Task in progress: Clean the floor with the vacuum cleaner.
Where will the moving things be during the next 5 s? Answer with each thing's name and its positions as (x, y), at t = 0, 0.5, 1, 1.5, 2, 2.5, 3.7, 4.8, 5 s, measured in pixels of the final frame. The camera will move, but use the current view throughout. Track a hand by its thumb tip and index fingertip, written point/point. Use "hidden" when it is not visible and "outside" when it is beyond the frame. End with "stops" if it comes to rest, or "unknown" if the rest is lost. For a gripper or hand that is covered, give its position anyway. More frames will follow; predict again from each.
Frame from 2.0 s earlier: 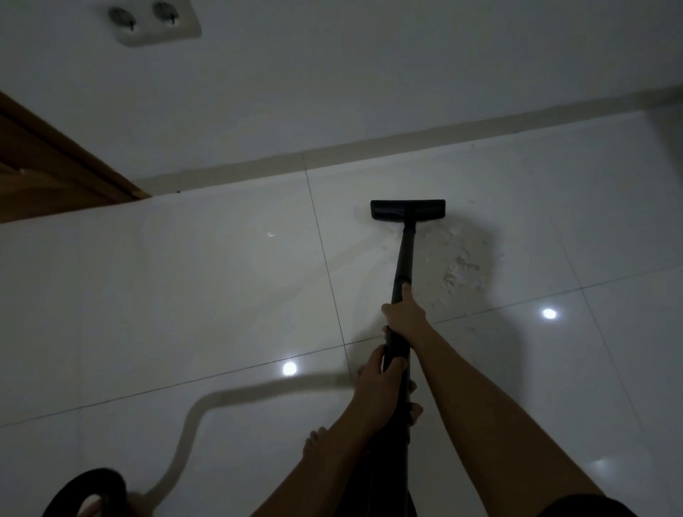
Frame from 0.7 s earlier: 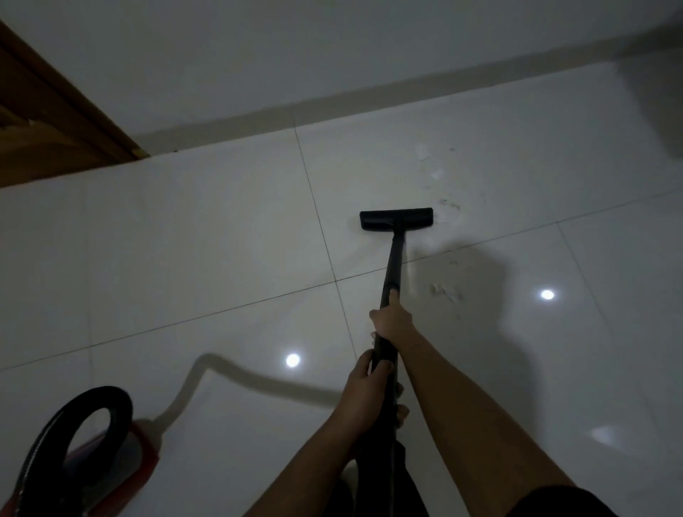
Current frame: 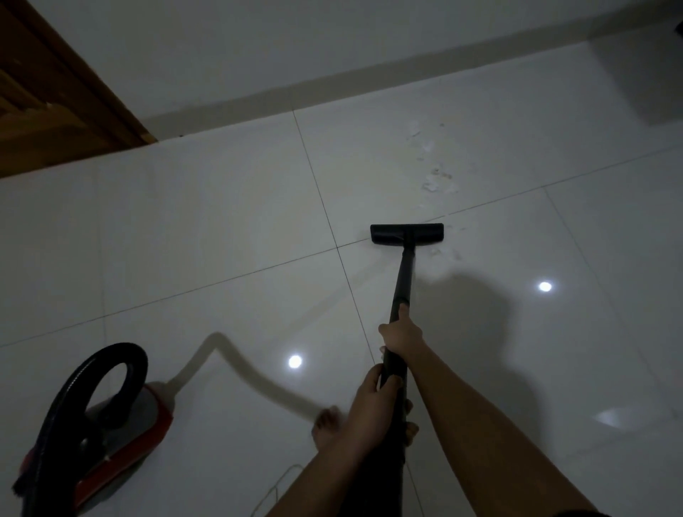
black vacuum wand with floor nozzle and hose: (400, 311) (384, 383) (419, 414) (452, 311) (436, 213) (434, 142) (476, 107) (480, 165) (477, 182)
left hand: (397, 374)/(403, 362) (373, 471)/(384, 454) (418, 504)/(425, 493) (464, 369)/(470, 362) (449, 246)/(453, 244) (449, 160)/(458, 153) (488, 85)/(489, 89) (489, 183)/(490, 183) (488, 199)/(489, 200)
right hand: (384, 328)/(403, 301) (367, 394)/(390, 361) (400, 421)/(418, 390) (431, 326)/(448, 301) (421, 235)/(436, 217) (422, 169)/(433, 155) (463, 100)/(473, 91) (464, 184)/(479, 173) (461, 199)/(476, 187)

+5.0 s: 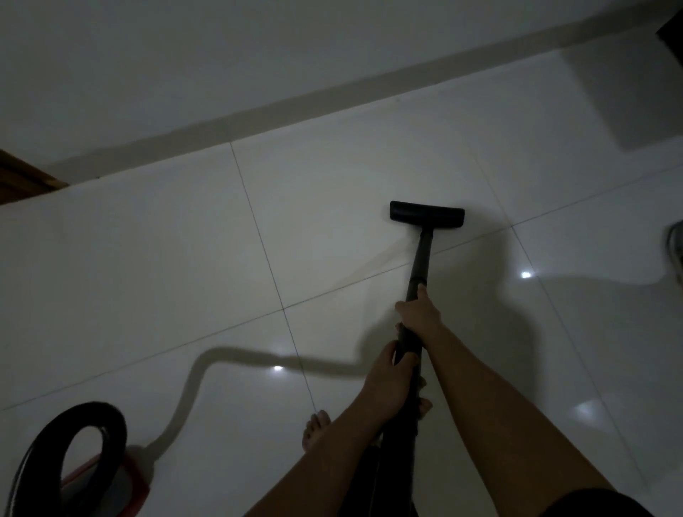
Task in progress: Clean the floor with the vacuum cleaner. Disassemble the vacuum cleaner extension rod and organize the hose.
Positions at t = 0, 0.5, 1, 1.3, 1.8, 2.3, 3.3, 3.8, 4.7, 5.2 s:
black vacuum wand with floor nozzle and hose: (413, 297) (393, 368) outside outside outside outside outside outside outside outside
left hand: (416, 352)/(421, 343) (391, 452)/(392, 429) outside outside outside outside outside outside outside outside
right hand: (399, 306)/(421, 282) (380, 379)/(401, 348) (256, 483)/(298, 442) outside/(194, 501) outside outside/(98, 484) outside outside (2, 476)/(4, 441) outside

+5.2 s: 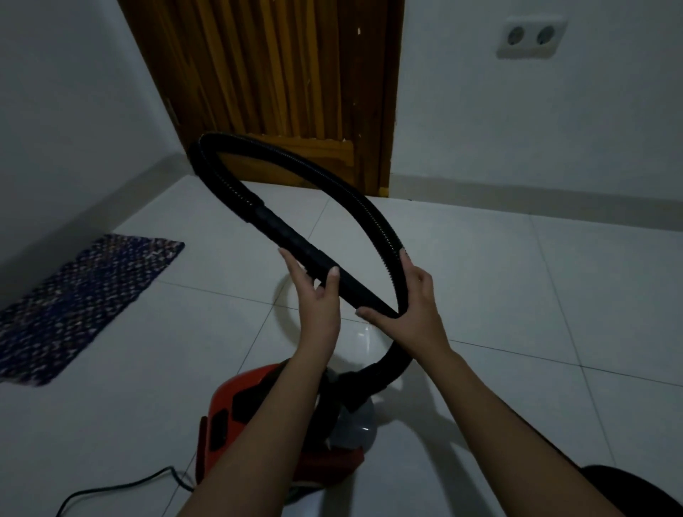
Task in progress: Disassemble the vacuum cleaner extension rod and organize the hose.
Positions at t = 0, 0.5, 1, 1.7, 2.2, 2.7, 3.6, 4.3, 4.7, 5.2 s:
black vacuum wand with floor nozzle and hose: (352, 291) (355, 274) (325, 258) (299, 268) (305, 272) (310, 272) (320, 287) (323, 240) outside outside
red and black vacuum canister: (293, 426) (293, 426) (293, 426) (293, 426) (293, 426) (275, 431) (285, 436) (273, 452) (162, 270) outside
left hand: (336, 266)/(282, 240) (337, 250)/(282, 217) (274, 273)/(233, 247) (212, 415)/(204, 400) (211, 399)/(211, 396) (285, 390)/(291, 360) (296, 393)/(305, 364) (291, 405)/(300, 374) (126, 96)/(156, 92) outside
right hand: (357, 307)/(403, 245) (359, 303)/(398, 239) (342, 296)/(371, 235) (321, 305)/(341, 246) (320, 307)/(341, 246) (328, 311)/(352, 246) (346, 321)/(357, 257) (357, 289)/(367, 218) outside outside

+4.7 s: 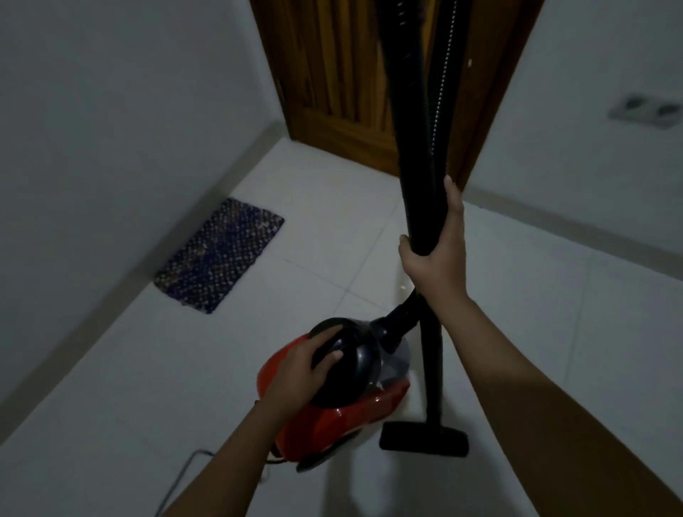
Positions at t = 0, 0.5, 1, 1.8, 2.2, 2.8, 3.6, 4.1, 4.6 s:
black vacuum wand with floor nozzle and hose: (422, 203) (234, 6) (145, 38) (142, 114) (161, 136) (175, 151) (169, 142) (165, 143) (155, 149)
red and black vacuum canister: (333, 386) (200, 220) (132, 182) (156, 210) (170, 227) (180, 235) stops
left hand: (338, 356)/(340, 330) (206, 179)/(208, 163) (134, 152)/(133, 149) (146, 198)/(140, 193) (161, 211)/(155, 207) (176, 220)/(174, 216) stops
right hand: (404, 243)/(445, 186) (237, 59)/outside (141, 62)/(151, 18) (137, 130)/(140, 100) (163, 155)/(169, 127) (174, 170)/(176, 149) (174, 158)/(175, 140) (166, 161)/(166, 144) (160, 169)/(160, 151)

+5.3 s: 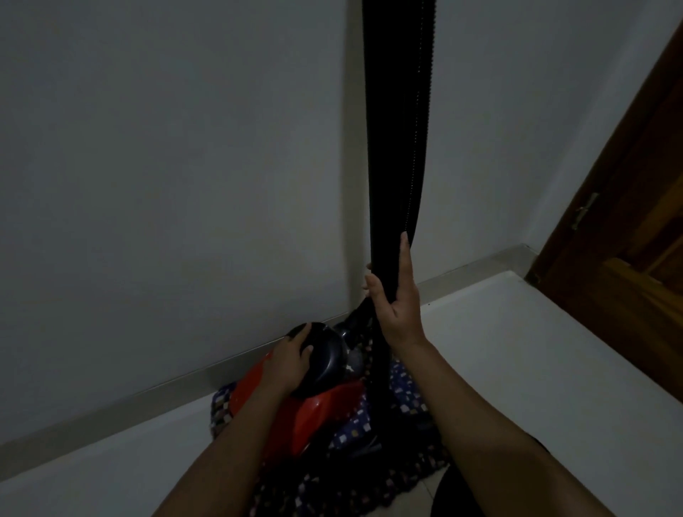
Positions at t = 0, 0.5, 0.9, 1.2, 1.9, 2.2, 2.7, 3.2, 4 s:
black vacuum wand with floor nozzle and hose: (385, 229) (395, 229) (400, 215) (393, 198) (387, 186) (378, 197) (391, 205) (341, 205) (314, 210)
red and black vacuum canister: (299, 390) (299, 391) (312, 400) stops
left hand: (308, 347)/(306, 324) (311, 334)/(307, 315) (422, 179)/(378, 101) (407, 175)/(366, 92) (402, 174)/(364, 83) (394, 181)/(359, 95) (404, 203)/(371, 125) (353, 217)/(310, 137) (328, 221)/(263, 137)
right hand: (366, 270)/(402, 227) (368, 276)/(408, 226) (376, 294)/(407, 250) (374, 294)/(402, 243) (362, 292)/(397, 240) (356, 297)/(388, 247) (370, 300)/(399, 250) (343, 306)/(364, 251) (325, 313)/(342, 254)

